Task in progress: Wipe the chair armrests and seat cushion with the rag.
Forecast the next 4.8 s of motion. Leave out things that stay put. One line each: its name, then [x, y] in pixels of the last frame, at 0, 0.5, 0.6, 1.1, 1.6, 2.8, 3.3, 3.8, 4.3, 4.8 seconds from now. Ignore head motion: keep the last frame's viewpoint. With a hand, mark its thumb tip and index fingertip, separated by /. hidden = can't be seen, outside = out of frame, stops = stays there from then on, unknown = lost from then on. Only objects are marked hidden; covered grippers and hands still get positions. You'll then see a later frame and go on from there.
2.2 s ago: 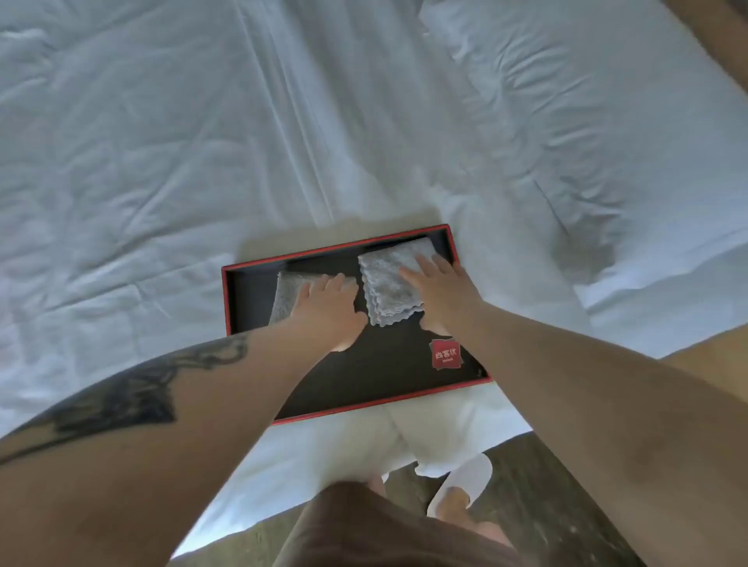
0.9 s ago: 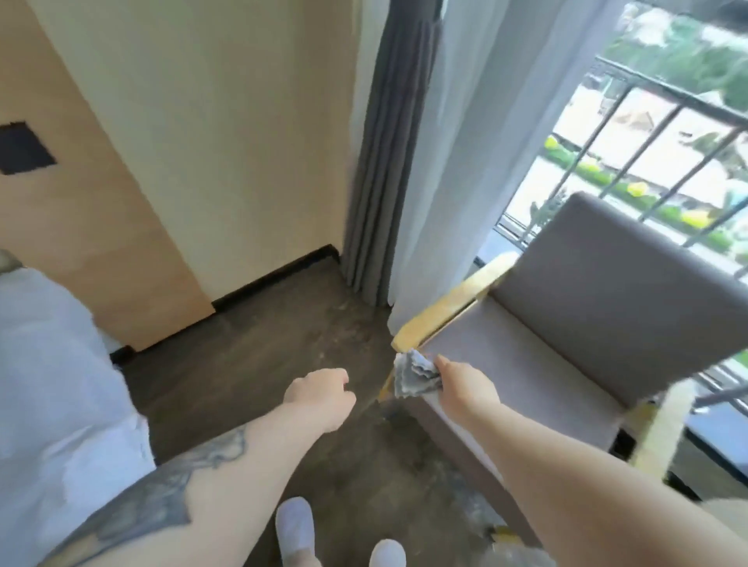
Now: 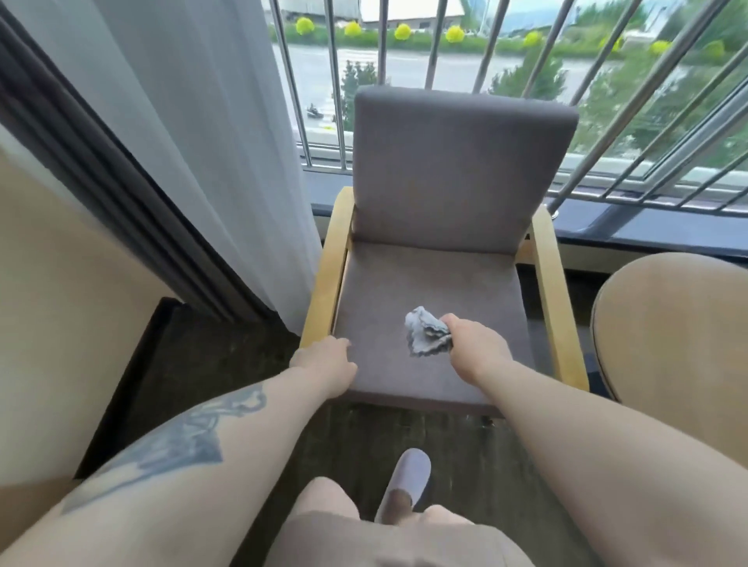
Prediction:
light blue-gray folded rag: [428, 332] [357, 311] [343, 323] [311, 367] [326, 340] [330, 319] [314, 314] [325, 335] [316, 309] [327, 292]
left hand: [349, 356]/[349, 342] [283, 305]/[292, 292] [271, 302]/[281, 289] [296, 310]/[304, 291] [309, 338]/[303, 318] [305, 354]/[287, 353] [317, 363]/[290, 362] [316, 364]/[293, 354] [314, 343]/[295, 339] [311, 329]/[293, 324]
right hand: [462, 341]/[443, 330] [381, 329]/[372, 315] [363, 339]/[358, 325] [306, 391]/[304, 361] [316, 364]/[305, 344] [351, 325]/[326, 325] [320, 331]/[301, 321] [343, 341]/[320, 338] [325, 324]/[307, 317] [345, 299]/[319, 293]

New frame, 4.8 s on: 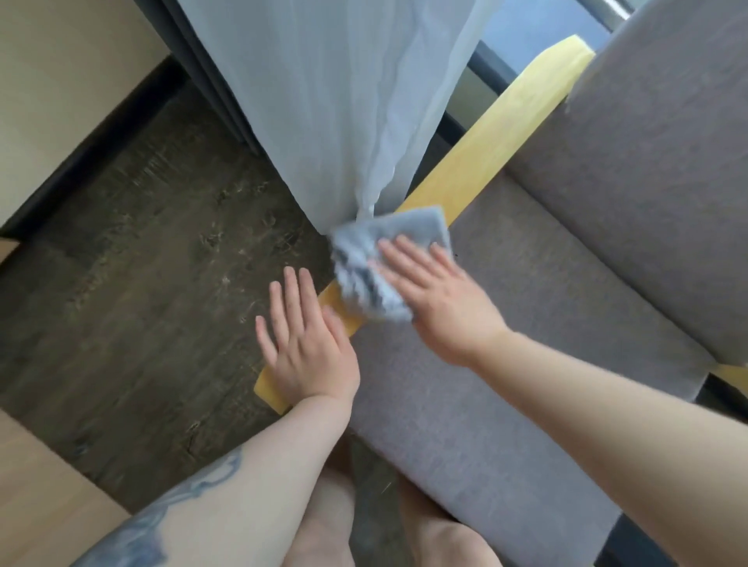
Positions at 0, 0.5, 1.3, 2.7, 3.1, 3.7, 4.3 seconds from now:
light blue-gray folded rag: [390, 261] [320, 324] [318, 337] [408, 247] [384, 271] [326, 337] [369, 244]
left hand: [323, 311]/[299, 275] [297, 365]/[264, 336] [326, 394]/[266, 359] [323, 335]/[308, 288] [304, 359]/[286, 313] [293, 376]/[259, 337] [346, 288]/[326, 248]
right hand: [415, 296]/[376, 253] [320, 360]/[299, 315] [324, 384]/[306, 336] [403, 288]/[396, 236] [381, 315]/[375, 261] [341, 377]/[318, 332] [366, 289]/[352, 244]

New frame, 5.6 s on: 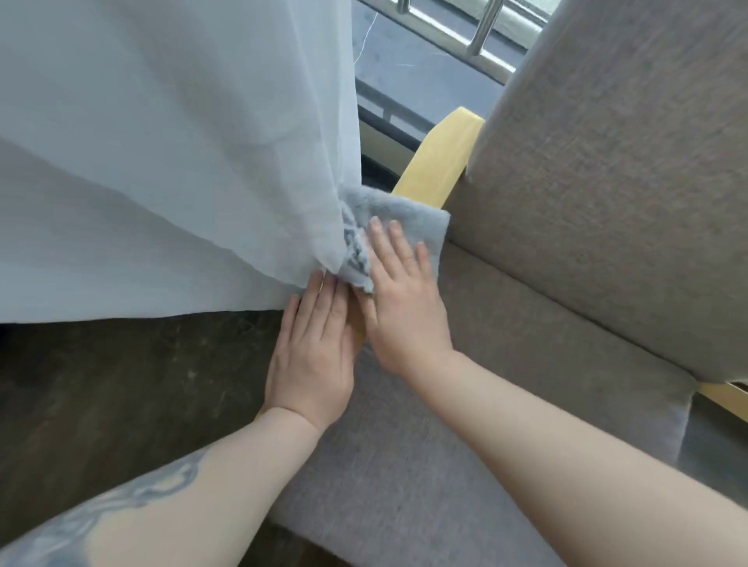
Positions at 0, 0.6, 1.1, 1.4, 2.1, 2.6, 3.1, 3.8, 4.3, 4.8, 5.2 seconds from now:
light blue-gray folded rag: [392, 235] [358, 316] [288, 475] [232, 503] [246, 498] [266, 415] [297, 438] [323, 359] [304, 358] [322, 388] [389, 258]
left hand: [347, 318]/[337, 279] [261, 487]/[224, 438] [238, 530]/[197, 485] [237, 535]/[197, 496] [248, 553]/[197, 492] [231, 517]/[205, 469] [237, 518]/[207, 470] [271, 469]/[244, 420] [270, 472]/[244, 426] [288, 473]/[261, 421] [326, 390]/[317, 335]
right hand: [369, 284]/[369, 229] [343, 370]/[342, 313] [304, 519]/[271, 470] [244, 564]/[220, 507] [265, 545]/[237, 500] [246, 469]/[243, 409] [308, 485]/[282, 436] [330, 407]/[309, 356] [283, 411]/[277, 354] [346, 428]/[316, 388] [385, 304]/[382, 256]

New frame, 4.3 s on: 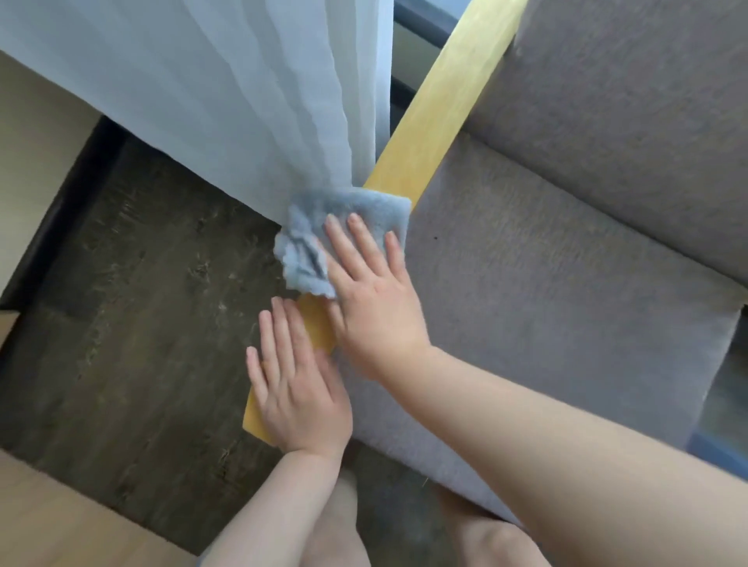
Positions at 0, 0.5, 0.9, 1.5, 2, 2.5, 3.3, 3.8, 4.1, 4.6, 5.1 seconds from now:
light blue-gray folded rag: [342, 240] [360, 274] [429, 135] [456, 109] [445, 38] [476, 7] outside [455, 29] [465, 66] [360, 243] [393, 179]
left hand: [312, 351]/[285, 312] [330, 350]/[302, 303] [366, 269]/[355, 218] [395, 191]/[384, 150] [391, 193]/[382, 146] [395, 186]/[384, 149] [392, 190]/[385, 147] [392, 193]/[386, 149] [391, 193]/[383, 156] [317, 331]/[299, 288] [318, 330]/[297, 285]
right hand: [323, 289]/[315, 237] [384, 315]/[354, 273] [425, 185]/[421, 137] [460, 154]/[453, 105] [414, 86]/[429, 32] [454, 62]/outside [455, 24]/outside [427, 81]/[450, 15] [437, 124]/[453, 63] [387, 291]/[353, 242] [394, 232]/[376, 175]

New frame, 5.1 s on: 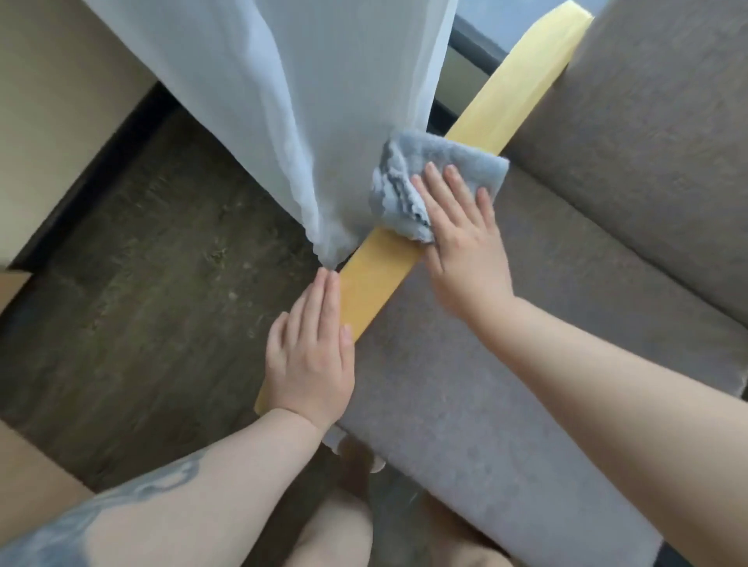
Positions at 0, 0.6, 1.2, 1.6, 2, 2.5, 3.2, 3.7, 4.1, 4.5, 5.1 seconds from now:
light blue-gray folded rag: [436, 185] [317, 337] [312, 326] [326, 336] [329, 346] [334, 284] [392, 210] [455, 183] [476, 137] [526, 56] [512, 77]
left hand: [342, 323]/[327, 276] [315, 402]/[288, 360] [299, 389]/[270, 351] [300, 391]/[267, 349] [270, 382]/[256, 341] [268, 386]/[248, 354] [327, 295]/[314, 275] [389, 237]/[369, 196] [397, 243]/[391, 195] [398, 245]/[397, 205] [397, 244]/[396, 203]
right hand: [429, 236]/[420, 179] [337, 388]/[307, 338] [314, 373]/[296, 319] [339, 387]/[317, 336] [349, 395]/[321, 354] [316, 341]/[310, 292] [363, 255]/[363, 214] [448, 233]/[442, 187] [460, 187]/[460, 136] [500, 112]/[516, 47] [478, 128]/[496, 69]

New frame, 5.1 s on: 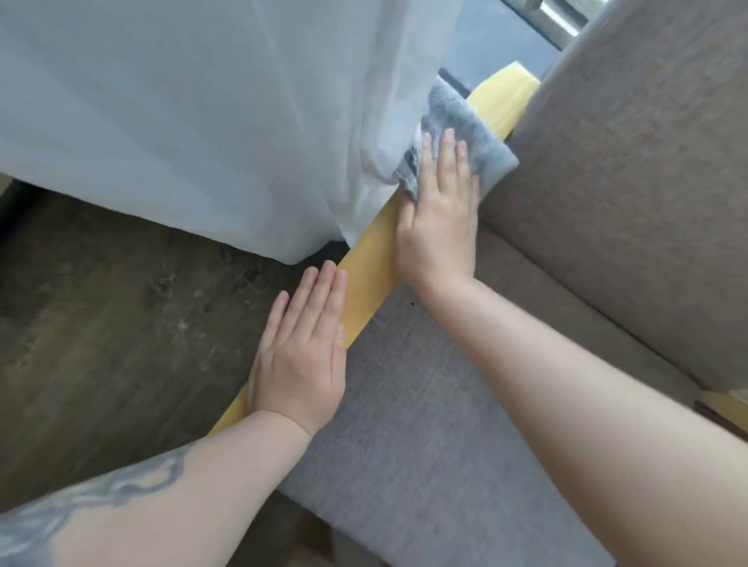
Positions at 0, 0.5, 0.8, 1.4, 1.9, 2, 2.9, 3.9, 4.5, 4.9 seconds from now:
light blue-gray folded rag: [453, 143] [354, 247] [308, 329] [261, 397] [280, 343] [294, 364] [425, 180] [489, 59] [381, 283] [332, 336]
left hand: [332, 321]/[334, 272] [310, 329]/[286, 281] [226, 448]/[195, 396] [196, 481]/[165, 439] [223, 441]/[194, 388] [237, 425]/[212, 369] [350, 277]/[339, 229] [357, 272]/[345, 227] [314, 341]/[296, 290] [226, 444]/[198, 394]
right hand: [420, 193]/[438, 132] [348, 287]/[345, 237] [313, 372]/[294, 318] [281, 440]/[244, 406] [271, 391]/[255, 343] [315, 413]/[281, 374] [383, 232]/[390, 178] [456, 94]/[489, 45] [369, 343]/[363, 285] [343, 390]/[321, 339]

